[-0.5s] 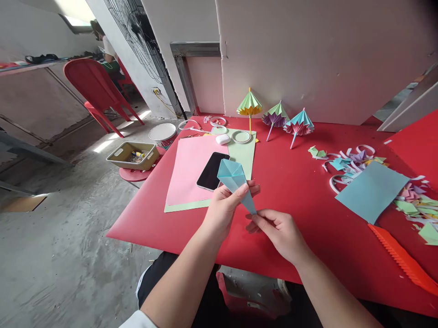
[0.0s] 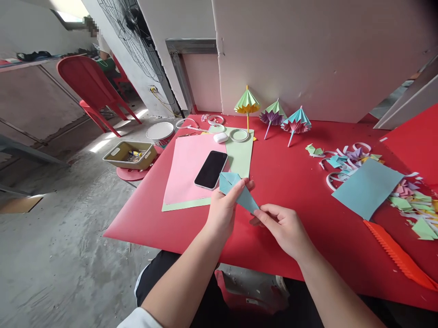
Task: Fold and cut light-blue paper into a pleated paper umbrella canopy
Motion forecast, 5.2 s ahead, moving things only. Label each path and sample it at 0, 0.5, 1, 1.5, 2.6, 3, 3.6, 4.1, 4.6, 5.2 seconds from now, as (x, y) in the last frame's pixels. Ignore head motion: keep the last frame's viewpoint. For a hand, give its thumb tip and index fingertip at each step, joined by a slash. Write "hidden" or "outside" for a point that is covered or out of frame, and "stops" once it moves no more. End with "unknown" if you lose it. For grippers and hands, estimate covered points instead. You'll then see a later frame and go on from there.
folded light-blue paper cone: (238, 190) (241, 185) (249, 186) (250, 186) (249, 184) (252, 186) (243, 183) (273, 208) (286, 205) (276, 206)
left hand: (244, 180)/(247, 180) (242, 179)/(237, 169) (266, 195)/(254, 172) (261, 195)/(262, 189) (256, 189)/(228, 165) (260, 191)/(261, 183) (249, 186)/(254, 182) (275, 230)/(285, 235) (276, 222)/(278, 223) (272, 208)/(266, 205)
right hand: (256, 210)/(254, 218) (271, 198)/(265, 199) (273, 204)/(272, 188) (276, 204)/(276, 194) (268, 203)/(272, 201) (264, 205)/(271, 204) (259, 215)/(263, 208) (278, 214)/(270, 213) (281, 207)/(277, 210) (281, 201)/(283, 200)

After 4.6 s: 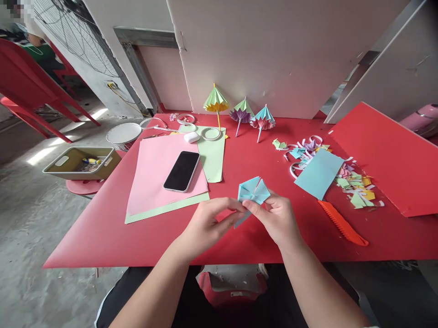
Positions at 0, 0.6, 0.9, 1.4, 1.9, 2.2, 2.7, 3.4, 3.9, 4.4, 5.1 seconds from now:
folded light-blue paper cone: (250, 198) (244, 200) (242, 209) (242, 210) (241, 212) stops
left hand: (242, 216)/(244, 216) (240, 202)/(235, 200) (238, 211)/(238, 208) (241, 225)/(240, 209) (236, 227)/(240, 210) (233, 226)/(240, 210) (239, 227)/(236, 206) (237, 215)/(236, 209) (243, 220)/(236, 201) (246, 232)/(241, 209) (243, 227)/(248, 213)
right hand: (244, 201)/(242, 204) (247, 194)/(250, 193) (242, 201)/(244, 194) (243, 204)/(240, 200) (244, 211)/(235, 204) (244, 212)/(234, 204) (244, 213)/(236, 204) (244, 232)/(238, 201) (243, 230)/(240, 198) (244, 232)/(240, 198) (254, 256)/(249, 245)

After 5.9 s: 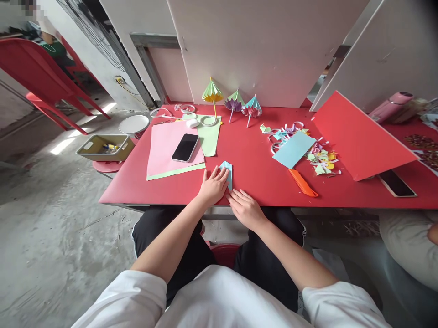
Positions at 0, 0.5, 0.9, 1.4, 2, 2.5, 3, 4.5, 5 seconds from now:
folded light-blue paper cone: (228, 175) (227, 173) (227, 173) (228, 176) (226, 175) (229, 171) (232, 149) (223, 135) (220, 139)
left hand: (227, 181)/(230, 171) (224, 166)/(225, 157) (246, 197)/(249, 184) (239, 174)/(240, 161) (236, 160)/(235, 150) (215, 151)/(217, 144) (228, 164)/(226, 155) (218, 153)/(226, 145) (220, 156)/(218, 140)
right hand: (234, 204)/(225, 196) (232, 204)/(226, 196) (231, 204)/(228, 197) (232, 204)/(225, 195) (230, 192)/(227, 193) (233, 182)/(228, 181) (243, 156)/(239, 150) (220, 150)/(222, 153) (222, 150)/(221, 153)

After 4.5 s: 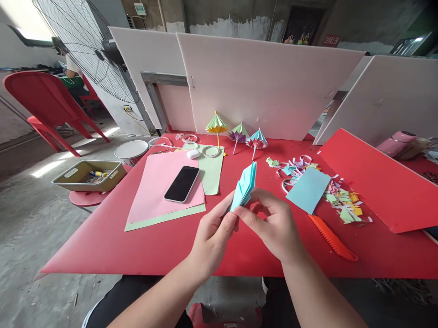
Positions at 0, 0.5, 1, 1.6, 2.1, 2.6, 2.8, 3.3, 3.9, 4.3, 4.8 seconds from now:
folded light-blue paper cone: (243, 189) (239, 195) (244, 195) (241, 209) (239, 214) (238, 214) (238, 213) (236, 219) (233, 220) (233, 218) (227, 211)
orange utility knife: (332, 238) (332, 238) (332, 238) (332, 238) (332, 238) (326, 231) (325, 235) (285, 242) (259, 239) (256, 235) (269, 218)
left hand: (233, 211)/(241, 194) (234, 213)/(232, 190) (235, 210)/(238, 209) (239, 212)/(236, 192) (230, 226)/(239, 229) (235, 232)/(245, 221) (234, 231)/(245, 221) (233, 237)/(243, 229) (227, 243)/(239, 233) (229, 242)/(239, 233) (223, 227)/(227, 215)
right hand: (236, 209)/(239, 212) (240, 208)/(238, 211) (243, 202)/(243, 203) (242, 199)/(242, 200) (240, 210)/(244, 203) (315, 225)/(321, 215) (319, 234)/(318, 223) (283, 238)/(277, 237) (260, 242)/(256, 236) (260, 240)/(256, 235) (266, 223)/(264, 209)

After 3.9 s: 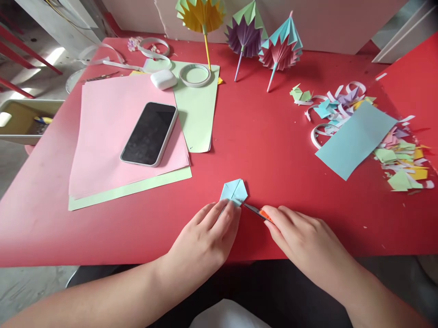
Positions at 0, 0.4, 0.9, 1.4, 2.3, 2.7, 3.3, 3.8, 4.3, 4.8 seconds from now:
folded light-blue paper cone: (233, 198) (232, 196) (223, 184) (221, 182) (246, 213) (248, 248) (251, 244) (249, 249) (258, 230) (253, 212)
orange utility knife: (271, 219) (267, 215) (293, 194) (313, 212) stops
left hand: (223, 225)/(241, 211) (226, 225)/(241, 210) (217, 204)/(224, 187) (211, 193)/(217, 189) (224, 230)/(232, 205) (216, 231)/(242, 222) (220, 232)/(241, 233) (221, 239)/(231, 244) (226, 232)/(231, 227) (233, 226)/(236, 225)
right hand: (271, 222)/(266, 212) (271, 220)/(265, 211) (283, 196)/(282, 176) (231, 195)/(228, 191) (242, 216)/(240, 217) (257, 230)/(239, 231) (257, 224)/(253, 219) (253, 231)/(257, 235) (240, 233)/(240, 233) (245, 220)/(249, 220)

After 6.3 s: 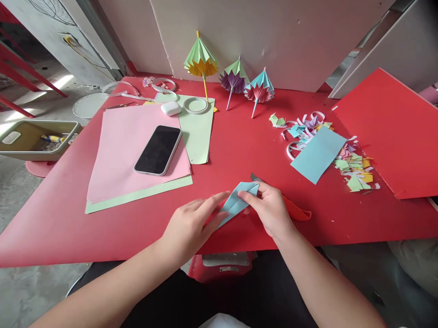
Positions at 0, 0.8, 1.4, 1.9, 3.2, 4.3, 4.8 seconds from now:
orange utility knife: (290, 206) (276, 194) (260, 214) (258, 211) stops
left hand: (224, 213)/(228, 197) (222, 224)/(237, 212) (224, 225)/(238, 212) (224, 224)/(237, 211) stops
right hand: (240, 193)/(239, 190) (273, 197)/(270, 184) (261, 218)/(253, 208) (261, 213)/(251, 205) stops

